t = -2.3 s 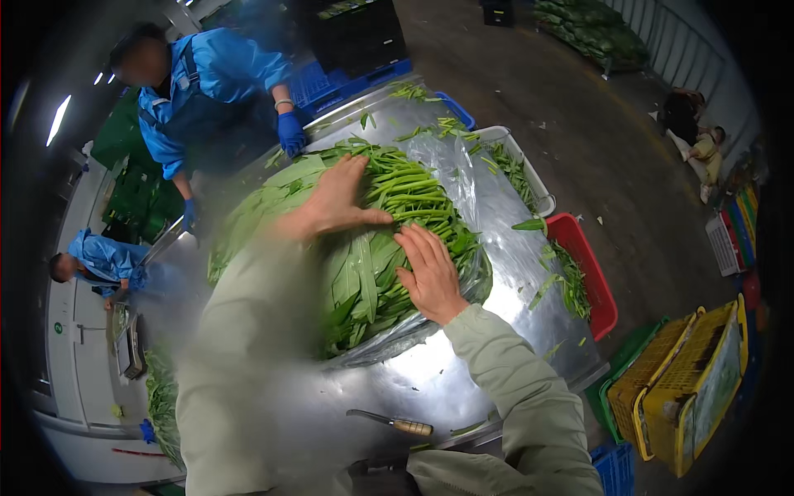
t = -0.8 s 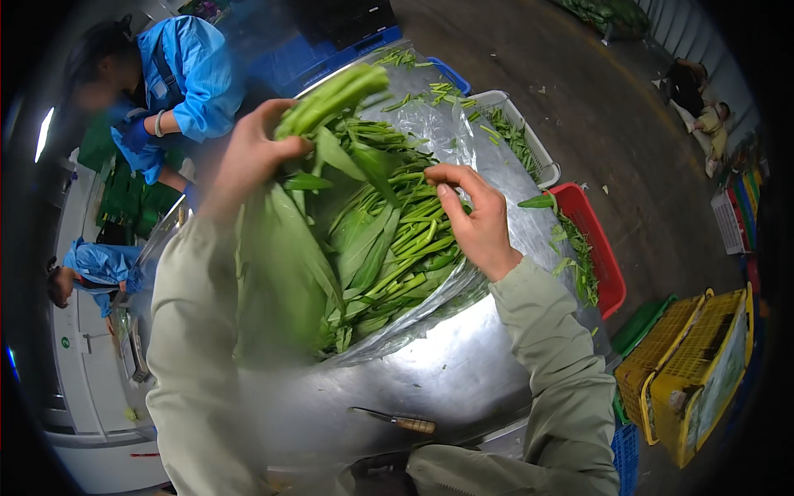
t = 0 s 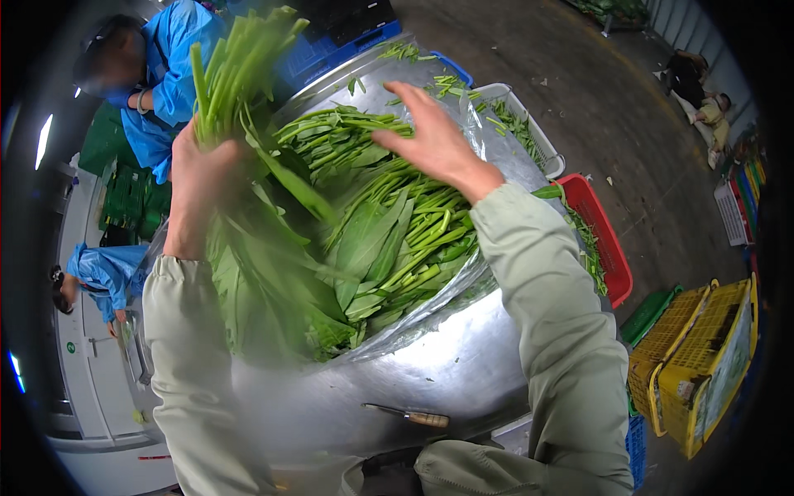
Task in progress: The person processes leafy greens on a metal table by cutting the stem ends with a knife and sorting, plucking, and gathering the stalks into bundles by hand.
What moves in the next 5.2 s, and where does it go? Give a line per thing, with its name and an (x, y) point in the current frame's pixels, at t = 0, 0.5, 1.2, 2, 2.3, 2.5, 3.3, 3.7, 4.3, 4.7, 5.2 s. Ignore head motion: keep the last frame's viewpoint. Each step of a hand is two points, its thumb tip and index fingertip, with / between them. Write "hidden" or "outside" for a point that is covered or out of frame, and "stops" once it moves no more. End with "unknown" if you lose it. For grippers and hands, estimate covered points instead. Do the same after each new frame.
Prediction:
bunch of water spinach: (238, 186) (242, 163) (237, 217) (114, 404) (238, 392) (261, 390) (262, 390) (262, 391) (264, 418) (271, 414) (270, 404)
curved knife with wooden handle: (407, 414) (407, 414) (407, 414) (407, 414) (398, 412) (378, 418) (308, 382) (340, 419) (365, 399) stops
left hand: (236, 142)/(237, 115) (243, 147)/(248, 118) (241, 195)/(229, 127) (120, 427)/(91, 409) (260, 401)/(248, 382) (287, 395)/(270, 371) (298, 385)/(284, 371) (301, 385)/(287, 374) (224, 380)/(230, 372) (255, 410)/(248, 395) (275, 430)/(244, 399)
right hand: (381, 133)/(390, 84) (339, 104)/(331, 87) (314, 223)/(303, 176) (397, 405)/(404, 385) (417, 424)/(417, 413) (387, 436)/(398, 425) (312, 395)/(321, 390) (346, 435)/(356, 429) (320, 433)/(324, 427) (283, 428)/(296, 428) (279, 432)/(285, 429)

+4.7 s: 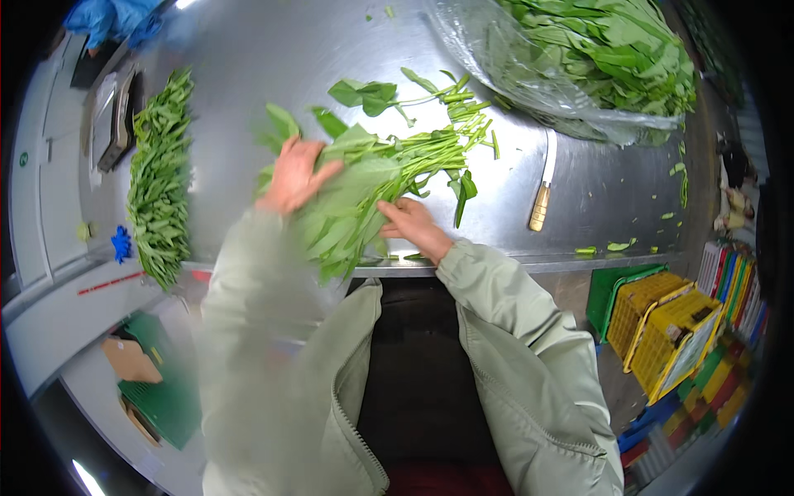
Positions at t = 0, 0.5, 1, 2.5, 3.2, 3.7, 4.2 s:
bunch of water spinach: (360, 180) (364, 163) (347, 159) (348, 220) (355, 217) (345, 210) (374, 217)
left hand: (339, 167)/(323, 145) (342, 212)/(319, 148) (297, 183)/(290, 125) (286, 239)/(325, 211) (278, 231)/(285, 191) (279, 222)/(266, 179) (300, 226)/(271, 163)
right hand: (381, 204)/(383, 211) (376, 209)/(370, 209) (460, 227)/(448, 226) (409, 178)/(407, 178) (457, 140)/(411, 168) (483, 154)/(491, 140) (478, 173)/(463, 162)

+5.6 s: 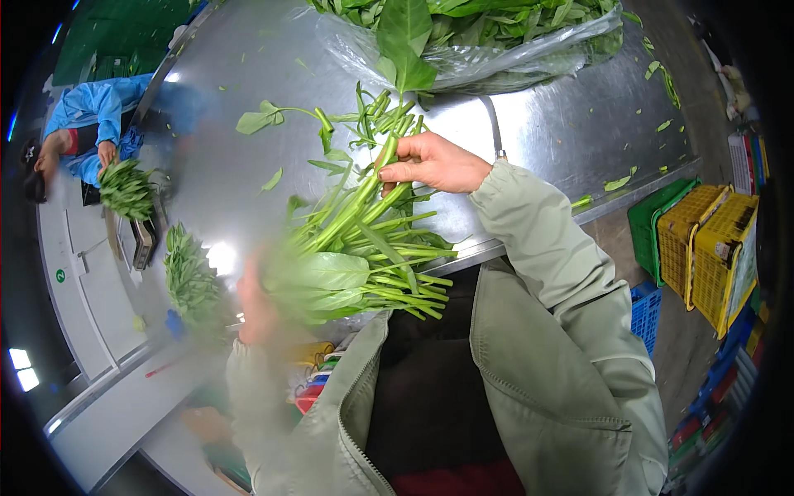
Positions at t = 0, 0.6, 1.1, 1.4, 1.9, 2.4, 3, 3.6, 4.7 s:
bunch of water spinach: (337, 254) (343, 249) (325, 245) (311, 243) (310, 247) (311, 248) (302, 240) (313, 241) (302, 248)
large broad green leaf: (404, 43) (411, 75) stops
left hand: (297, 280)/(268, 240) (307, 280)/(283, 238) (288, 281)/(257, 250) (276, 284)/(250, 258) (277, 280)/(251, 251) (283, 281)/(259, 251) (273, 271)/(254, 245) (286, 278)/(268, 247) (289, 281)/(262, 246)
right hand: (380, 173)/(379, 179) (406, 138)/(412, 135) (445, 151)/(460, 143) (452, 117)/(434, 122) (372, 200)/(367, 168) (367, 200)/(359, 196) (373, 211)/(359, 195) (383, 171)/(376, 161) (375, 202)/(369, 188)

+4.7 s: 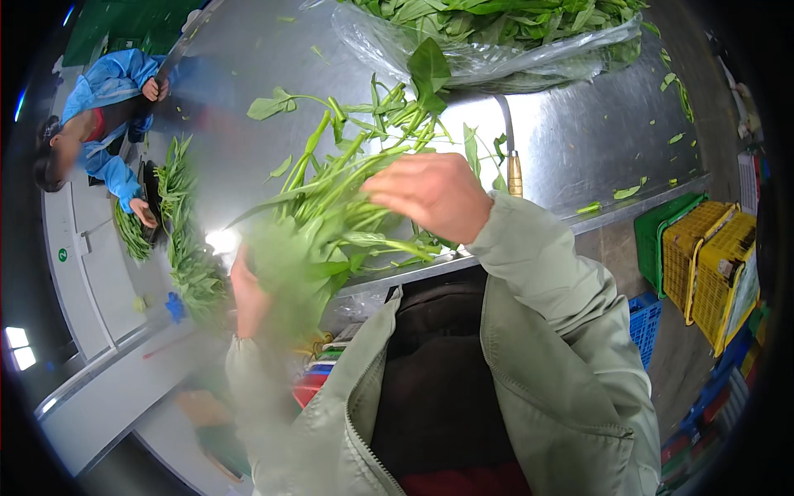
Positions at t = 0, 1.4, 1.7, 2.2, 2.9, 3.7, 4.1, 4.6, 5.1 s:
bunch of water spinach: (310, 236) (304, 223) (299, 229) (302, 223) (309, 238) (314, 233) (316, 238) (312, 252) (280, 245)
left hand: (293, 268)/(269, 232) (280, 257)/(261, 224) (280, 271)/(261, 236) (289, 266)/(265, 232) (296, 272)/(276, 235) (290, 273)/(272, 237) (297, 277)/(281, 235) (296, 293)/(279, 250) (267, 299)/(272, 288)
right hand: (388, 194)/(382, 179) (384, 230)/(375, 187) (458, 105)/(423, 109) (384, 176)/(382, 174) (362, 208)/(343, 178) (449, 99)/(449, 102) (379, 211)/(359, 201) (492, 93)/(477, 92) (419, 146)/(411, 144)

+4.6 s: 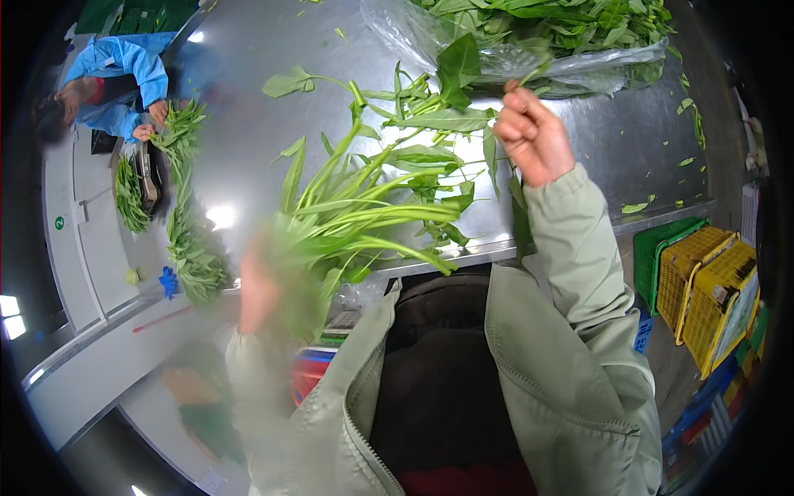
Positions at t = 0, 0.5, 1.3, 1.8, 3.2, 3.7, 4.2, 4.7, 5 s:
bunch of water spinach: (320, 236) (285, 227) (282, 228) (277, 228) (274, 238) (288, 257) (292, 271) (320, 267) (334, 265)
large broad green leaf: (458, 66) (458, 66) (459, 67) (399, 81) stops
left hand: (301, 277)/(286, 231) (267, 281)/(273, 270) (267, 282)/(274, 275) (260, 289)/(266, 286) (273, 288)/(288, 265) (274, 307)/(269, 272) unknown
right hand: (519, 96)/(505, 92) (443, 139)/(433, 136) (444, 128)/(453, 114) (443, 107)/(433, 116) (421, 183)/(423, 164) (443, 160)/(442, 152) (328, 167)/(324, 174) (339, 158)/(327, 158) (387, 133)/(364, 98)

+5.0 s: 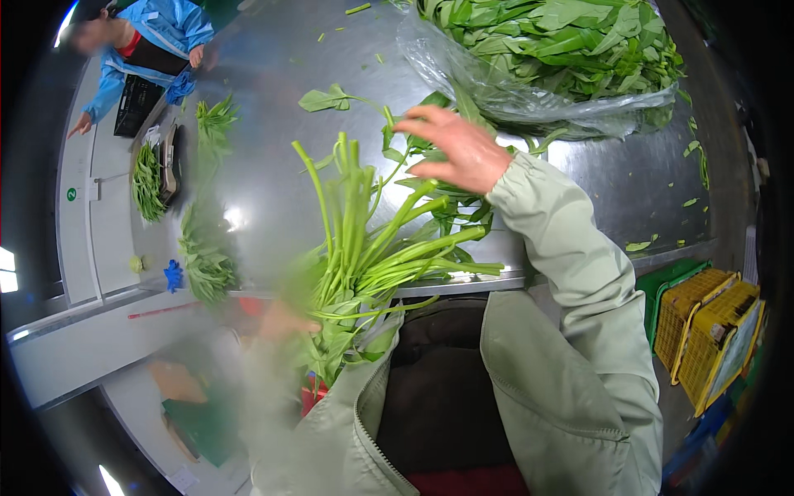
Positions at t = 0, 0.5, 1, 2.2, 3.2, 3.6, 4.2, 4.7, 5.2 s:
bunch of water spinach: (347, 279) (359, 274) (320, 260) (254, 267) (305, 215) (294, 220) (289, 217) stops
pile of loose leaves and stem ends: (459, 180) (459, 180) (459, 180) (463, 160) (428, 155) stops
left hand: (312, 327)/(310, 281) (325, 329)/(319, 269) (291, 316)/(293, 256) (242, 311)/(239, 291) (288, 230)/(277, 198) (270, 255)/(259, 209) (325, 256)/(317, 239) (328, 228)/(314, 207) (349, 282)/(357, 272)
right hand: (417, 157)/(401, 122) (401, 220)/(401, 223) (358, 208)/(359, 217) (454, 255)/(440, 227) (470, 249)/(460, 237) (416, 230)/(409, 221) (351, 235)/(343, 228) (406, 229)/(404, 226) (303, 154)/(297, 138)

